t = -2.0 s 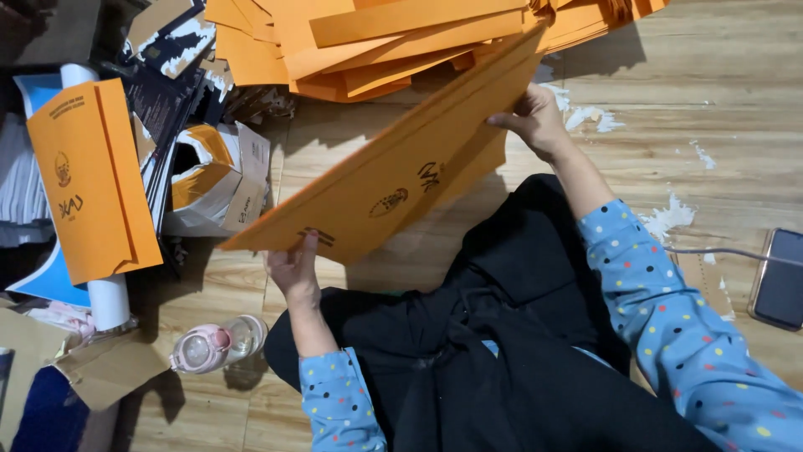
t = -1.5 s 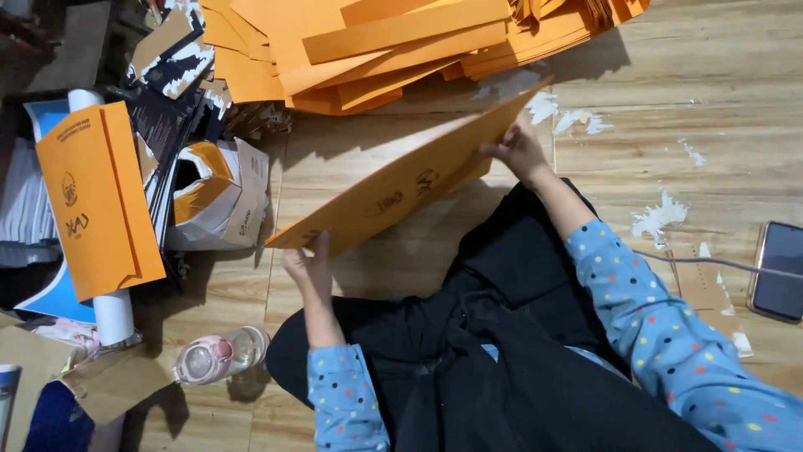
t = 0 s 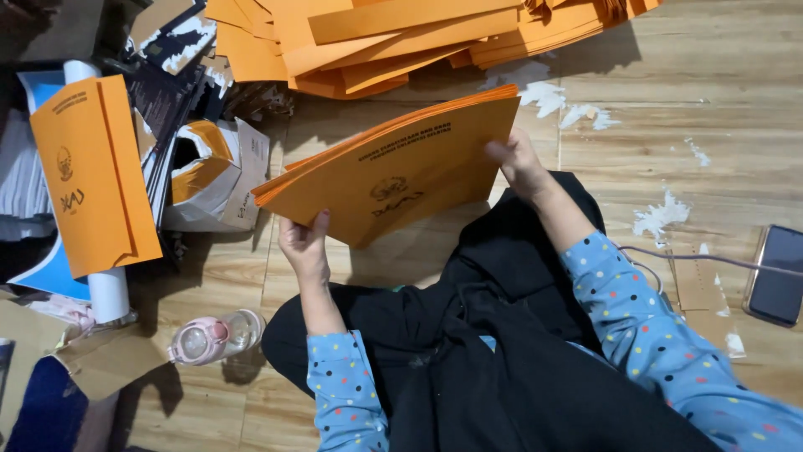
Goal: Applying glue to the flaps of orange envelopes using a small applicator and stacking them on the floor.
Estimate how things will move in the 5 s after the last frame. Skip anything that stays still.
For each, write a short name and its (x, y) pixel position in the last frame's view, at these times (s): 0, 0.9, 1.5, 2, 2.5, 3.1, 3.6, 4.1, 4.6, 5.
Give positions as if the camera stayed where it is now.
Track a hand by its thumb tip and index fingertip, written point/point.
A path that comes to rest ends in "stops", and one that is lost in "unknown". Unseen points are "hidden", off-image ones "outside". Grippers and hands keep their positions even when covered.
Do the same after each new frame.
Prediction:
stack of orange envelopes: (391, 176) (395, 181) (398, 181) (401, 178) (396, 178) (394, 179) (387, 187) (361, 167) (379, 203) (376, 204)
orange envelope: hidden hidden hidden hidden hidden hidden (344, 144) (605, 20) hidden hidden
left hand: (330, 212)/(307, 200) (339, 217)/(305, 202) (348, 223)/(314, 207) (343, 224)/(319, 209) (341, 225)/(317, 211) (343, 226)/(319, 210) (342, 224)/(309, 203) (322, 203)/(315, 203) (336, 242)/(339, 243) (337, 243)/(338, 265)
right hand: (490, 143)/(484, 134) (505, 127)/(497, 116) (511, 111)/(499, 108) (501, 105)/(483, 75) (491, 91)/(483, 81) (500, 84)/(487, 74) (399, 107)/(383, 105) outside (448, 201)/(457, 193) (444, 211)/(453, 201)

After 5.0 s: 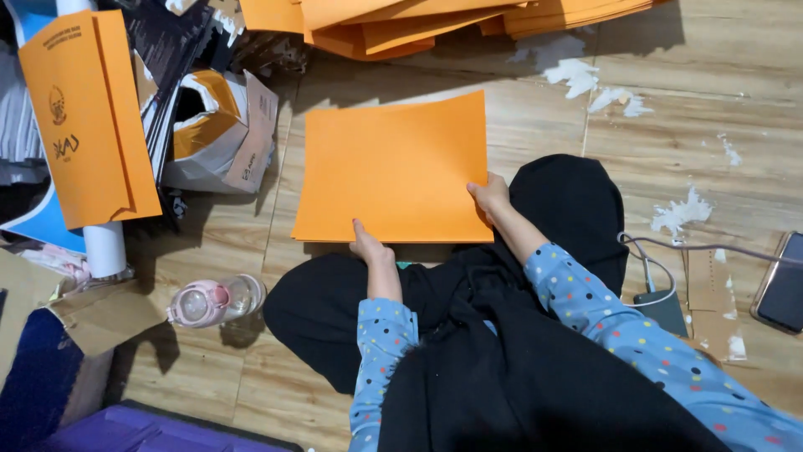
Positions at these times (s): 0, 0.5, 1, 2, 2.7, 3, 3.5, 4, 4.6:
stack of orange envelopes: (394, 172) (372, 195) (397, 174) (384, 171) (402, 201) (403, 186) (376, 155) (426, 181) (432, 167)
left hand: (352, 211)/(349, 233) (353, 225)/(362, 229) (351, 220)/(359, 224) (355, 219)/(355, 228) (372, 248)/(367, 241) unknown
right hand: (466, 185)/(476, 175) (507, 129)/(493, 128) (443, 226)/(437, 220) (437, 196)/(446, 159) (492, 187)/(492, 170) (509, 169)/(504, 142) (543, 110)/(546, 78) (528, 148)/(531, 124) (515, 166)/(518, 144)

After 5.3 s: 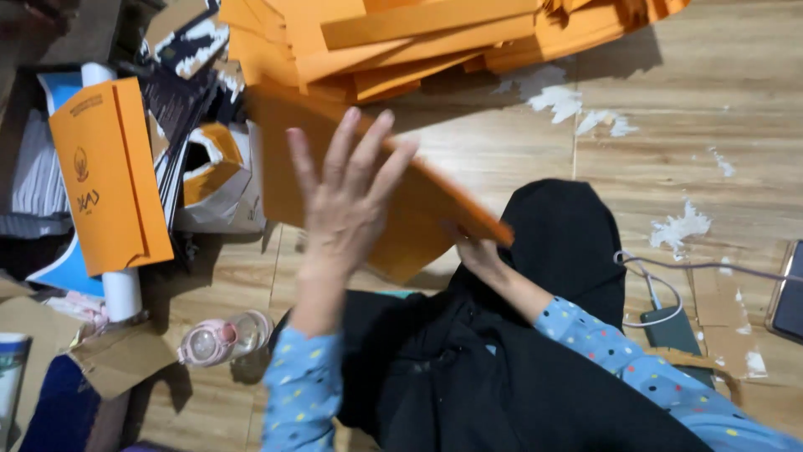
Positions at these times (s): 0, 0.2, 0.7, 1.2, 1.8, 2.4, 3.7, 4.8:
stack of orange envelopes: (389, 195) (418, 183) (406, 181) (404, 187) stops
left hand: (394, 173)/(404, 152) (420, 223)/(418, 184) (411, 262)/(406, 239) (413, 266)/(407, 250) (401, 247)/(404, 251) (409, 249)/(401, 240) (446, 266)/(412, 242) (375, 242)/(377, 240)
right hand: (456, 225)/(457, 216) (460, 224)/(470, 224) (454, 214)/(466, 215) (457, 226)/(463, 223) (430, 246)/(422, 234) (431, 227)/(428, 225) (459, 242)/(452, 219) (418, 284)/(409, 279)

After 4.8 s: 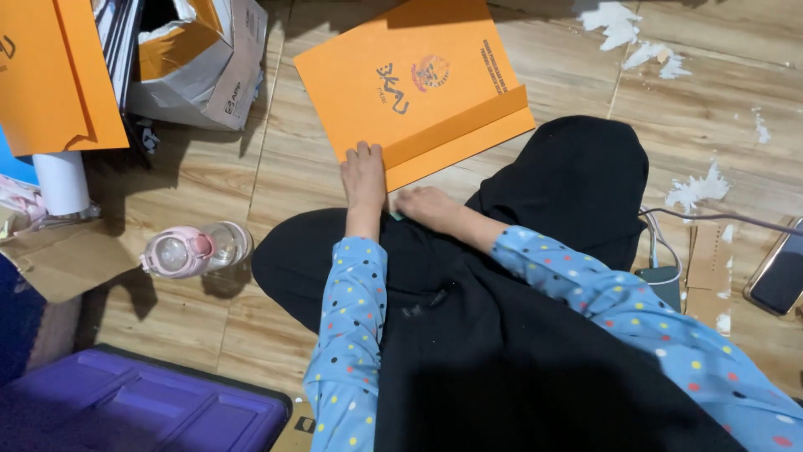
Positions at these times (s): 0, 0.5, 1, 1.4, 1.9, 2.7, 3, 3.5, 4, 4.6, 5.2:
orange envelope: (412, 85) (415, 79) (420, 83) (421, 85) (419, 101) hidden hidden hidden hidden hidden hidden
small green applicator: (397, 215) (396, 164) (531, 105) (407, 172) (396, 231) (396, 231) (396, 231) (396, 231) (396, 231) (396, 231) (391, 219)
left hand: (371, 158)/(372, 156) (377, 180)/(372, 174) (379, 180)/(373, 175) (372, 157)/(369, 159) (416, 185)/(408, 177) (426, 166)/(415, 141) (426, 178)/(420, 165) (422, 159)/(421, 154) (423, 164)/(414, 154) (363, 185)/(346, 178) (359, 178)/(345, 168)
right hand: (414, 213)/(404, 205) (407, 170)/(407, 165) (530, 114)/(540, 106) (418, 159)/(411, 160) (445, 163)/(441, 178) (458, 0)/outside (459, 163)/(456, 139) (450, 145)/(447, 140) (448, 145)/(449, 141) (517, 127)/(520, 102) (419, 228)/(394, 212)

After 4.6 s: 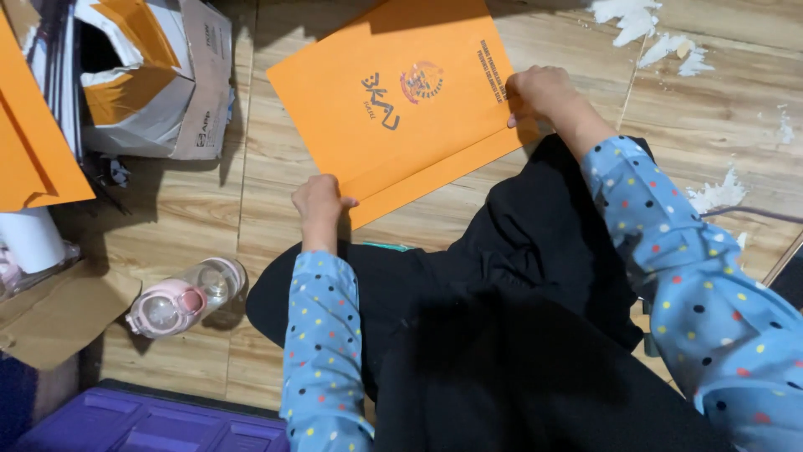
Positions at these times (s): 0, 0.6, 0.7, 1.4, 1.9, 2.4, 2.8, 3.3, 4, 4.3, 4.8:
orange envelope: (399, 98) (395, 89) (394, 86) (396, 90) (392, 101) (421, 122) (421, 122) (421, 122) (421, 122) (421, 122) (407, 98)
small green applicator: (389, 246) (385, 236) (382, 230) (358, 183) (516, 84) (547, 73) (542, 83) (540, 83) (578, 72) (585, 83) (596, 105)
left hand: (352, 205)/(333, 198) (347, 191)/(332, 182) (346, 190)/(332, 183) (346, 197)/(330, 190) (342, 198)/(325, 196) (398, 183)/(338, 161) outside outside (463, 193)/(442, 149) (459, 196)/(422, 151) (409, 195)/(350, 184)
right hand: (515, 128)/(517, 98) (416, 245)/(387, 231) (412, 236)/(388, 226) (385, 188)/(377, 182) (520, 101)/(532, 92) (538, 85)/(552, 76) (532, 95)/(546, 85) (531, 98)/(546, 78) (558, 79)/(582, 58) (556, 80)/(563, 52) (509, 128)/(506, 97)

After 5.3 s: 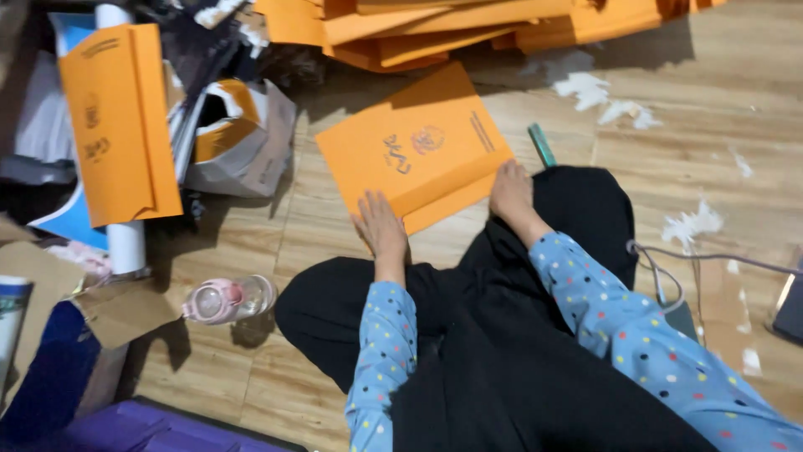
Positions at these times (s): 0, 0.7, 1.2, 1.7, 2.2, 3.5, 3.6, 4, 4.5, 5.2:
orange envelope: (414, 146) (442, 141) (442, 78) (443, 18) outside hidden hidden hidden hidden hidden
orange envelope: hidden (354, 143) (354, 143) (420, 156) (420, 150) (422, 160) stops
small green applicator: (542, 146) (542, 146) (542, 146) (542, 146) (542, 146) (542, 146) (542, 146) (493, 153) (433, 162) (506, 165)
left hand: (401, 221)/(379, 199) (344, 209)/(347, 204) (432, 229)/(419, 207) (433, 230)/(419, 218) (420, 212)/(418, 208) (408, 235)/(397, 225) (396, 239)/(383, 232) (386, 241)/(371, 236) (384, 243)/(369, 244) (387, 244)/(372, 246)
right hand: (498, 184)/(504, 165) (476, 194)/(472, 228) (457, 96)/(460, 89) (472, 208)/(468, 192) (460, 195)/(458, 191) (478, 208)/(475, 190) (500, 195)/(498, 177) (511, 180)/(530, 142) (445, 174)/(442, 171) (507, 187)/(521, 179)

